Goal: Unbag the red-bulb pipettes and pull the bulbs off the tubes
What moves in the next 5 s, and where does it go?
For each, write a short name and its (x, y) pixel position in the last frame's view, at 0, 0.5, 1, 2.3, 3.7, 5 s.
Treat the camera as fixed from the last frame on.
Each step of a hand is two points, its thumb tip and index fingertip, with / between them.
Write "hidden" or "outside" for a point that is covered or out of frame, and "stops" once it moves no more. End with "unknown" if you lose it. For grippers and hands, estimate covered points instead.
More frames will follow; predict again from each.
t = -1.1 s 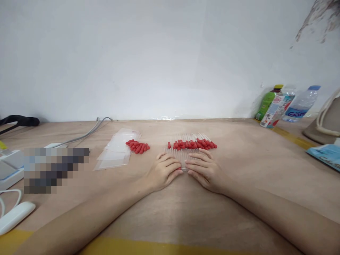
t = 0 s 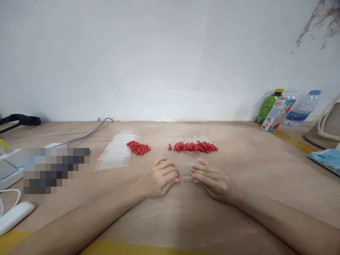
red rubber bulb: (166, 161) (148, 137) hidden (156, 140) stops
clear pipette tube: (188, 178) (206, 156) hidden hidden hidden hidden
red rubber bulb: (170, 147) (170, 147) (170, 147) (177, 168) (179, 177) hidden
clear pipette tube: (170, 140) (170, 140) (170, 140) (189, 169) (186, 178) hidden
left hand: (176, 176)/(177, 177) (148, 139)/(148, 136) (161, 142)/(157, 143) (174, 170)/(174, 169) (179, 178)/(180, 178) (167, 144)/(164, 144)
right hand: (202, 179)/(192, 174) (211, 159)/(209, 155) (203, 162)/(202, 160) (193, 174)/(188, 164) (196, 181)/(187, 176) (201, 165)/(200, 159)

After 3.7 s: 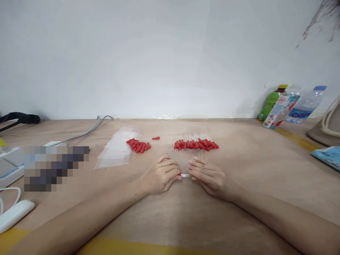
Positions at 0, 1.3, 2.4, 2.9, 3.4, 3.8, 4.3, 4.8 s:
red rubber bulb: hidden hidden (176, 163) (179, 166) (180, 171) (181, 175) (148, 139) hidden
clear pipette tube: hidden hidden (190, 159) (190, 167) (186, 172) (187, 174) (204, 156) (203, 154)
left hand: (180, 176)/(181, 176) (167, 141)/(165, 141) (170, 167)/(172, 164) (179, 173)/(182, 163) (184, 173)/(184, 171) (183, 174)/(183, 174) (155, 145)/(159, 143) (148, 140)/(152, 140)
right hand: (197, 179)/(188, 174) (201, 163)/(201, 156) (198, 170)/(196, 150) (194, 170)/(190, 166) (190, 175)/(185, 171) (193, 176)/(187, 174) (211, 159)/(205, 154) (209, 156)/(205, 155)

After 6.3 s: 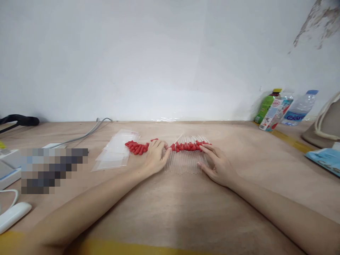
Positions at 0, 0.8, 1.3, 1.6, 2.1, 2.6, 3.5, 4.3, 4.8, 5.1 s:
red rubber bulb: (172, 146) (179, 170) (178, 173) (178, 174) hidden hidden hidden hidden hidden hidden
clear pipette tube: (179, 138) (186, 172) (184, 173) (185, 174) (207, 155) (210, 160) hidden hidden hidden hidden
red rubber bulb: hidden hidden hidden hidden (174, 148) (174, 148) (177, 144) (174, 167) (176, 172) (177, 174)
left hand: (170, 149)/(168, 151) (181, 174)/(182, 168) (180, 174)/(181, 172) (179, 175)/(182, 174) (153, 143)/(155, 143) (157, 141)/(156, 142) (180, 142)/(175, 146) (171, 169)/(170, 166) (180, 176)/(181, 171) (181, 175)/(182, 174)
right hand: (201, 163)/(199, 147) (190, 174)/(185, 168) (189, 176)/(182, 172) (192, 177)/(183, 173) (212, 159)/(207, 154) (216, 160)/(211, 159) (206, 162)/(204, 156) (192, 172)/(188, 160) (188, 174)/(183, 169) (187, 176)/(181, 171)

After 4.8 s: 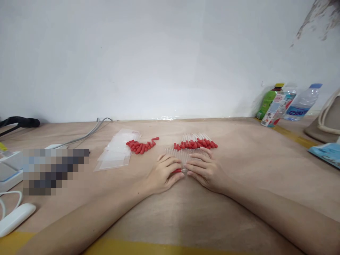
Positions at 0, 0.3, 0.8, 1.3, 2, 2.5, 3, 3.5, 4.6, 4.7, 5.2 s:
clear pipette tube: (185, 171) (185, 172) (186, 177) (194, 169) (213, 154) hidden hidden hidden hidden hidden hidden
red rubber bulb: hidden hidden (175, 146) (175, 146) (175, 146) (175, 146) (174, 143) (173, 140) hidden hidden (179, 177)
clear pipette tube: hidden hidden hidden hidden hidden hidden hidden (180, 131) (185, 172) (185, 173) (185, 177)
left hand: (182, 174)/(183, 169) (183, 174)/(184, 172) (181, 177)/(183, 179) (172, 173)/(176, 174) (152, 138)/(152, 136) (170, 140)/(166, 143) (178, 142)/(172, 145) (172, 141)/(169, 143) (183, 173)/(183, 171) (183, 174)/(183, 172) (181, 178)/(183, 178)
right hand: (189, 172)/(185, 167) (189, 174)/(183, 169) (190, 179)/(183, 173) (208, 174)/(197, 169) (220, 156)/(217, 156) (214, 160)/(212, 161) (211, 160)/(209, 160) (209, 158)/(209, 149) (189, 174)/(184, 168) (189, 174)/(184, 170) (191, 179)/(185, 176)

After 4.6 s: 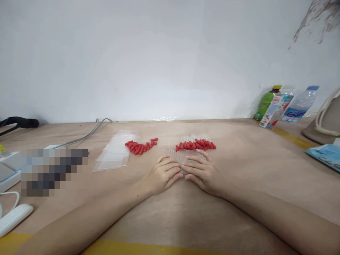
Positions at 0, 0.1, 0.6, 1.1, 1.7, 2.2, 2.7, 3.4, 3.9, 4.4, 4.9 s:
red rubber bulb: hidden hidden (177, 177) (174, 171) (148, 136) hidden hidden hidden hidden hidden hidden
clear pipette tube: (183, 173) (183, 173) (183, 177) (189, 172) (212, 154) hidden hidden hidden hidden hidden hidden
red rubber bulb: hidden hidden hidden hidden hidden hidden hidden (170, 164) (176, 168) (177, 172) (178, 176)
clear pipette tube: hidden hidden hidden hidden hidden hidden hidden (187, 159) (186, 169) (184, 172) (185, 176)
left hand: (181, 174)/(181, 171) (181, 175)/(181, 173) (179, 178)/(181, 178) (172, 175)/(175, 175) (150, 138)/(149, 135) (166, 142)/(161, 143) (179, 148)/(174, 150) (168, 165)/(168, 163) (178, 172)/(177, 164) (181, 173)/(184, 170) (178, 176)/(180, 175)
right hand: (187, 175)/(182, 168) (188, 175)/(183, 171) (189, 180)/(184, 177) (202, 174)/(193, 171) (219, 157)/(216, 154) (213, 159)/(210, 158) (210, 159)/(207, 157) (205, 163)/(202, 147) (190, 171)/(187, 168) (189, 176)/(181, 169) (196, 177)/(185, 173)

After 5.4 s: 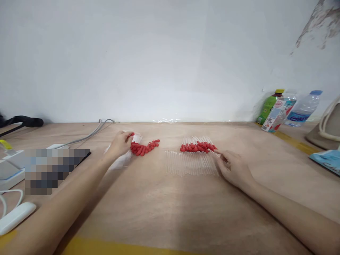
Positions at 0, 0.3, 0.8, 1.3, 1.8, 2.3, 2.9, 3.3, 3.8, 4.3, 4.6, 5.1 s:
red rubber bulb: (132, 134) (127, 137) (130, 141) (130, 141) (130, 141) (130, 141) (130, 141) (130, 141) (130, 141) (130, 141) hidden hidden
clear pipette tube: (214, 152) (218, 158) hidden hidden hidden hidden hidden hidden hidden hidden hidden hidden
red rubber bulb: hidden hidden hidden (181, 146) (175, 147) (180, 171) (180, 174) (180, 176) (180, 178) (143, 146) (129, 134) (135, 135)
clear pipette tube: hidden hidden hidden hidden (187, 140) (192, 172) (186, 174) (185, 176) (186, 178) (212, 154) (220, 156) (216, 161)
left hand: (134, 137)/(135, 134) (131, 138)/(128, 138) (157, 138)/(156, 138) (186, 151)/(181, 150) (171, 150)/(171, 150) (174, 172)/(174, 170) (184, 176)/(186, 171) (183, 177)/(185, 175) (181, 179)/(183, 178) (150, 144)/(153, 142) (133, 135)/(133, 132) (142, 135)/(141, 135)
right hand: (218, 158)/(213, 153) (221, 160)/(219, 157) (216, 161)/(212, 159) (216, 159)/(209, 157) (216, 156)/(214, 147) (196, 176)/(190, 163) (190, 176)/(182, 169) (191, 178)/(182, 173) (197, 181)/(185, 176) (217, 159)/(211, 153) (224, 159)/(221, 155) (219, 159)/(216, 160)

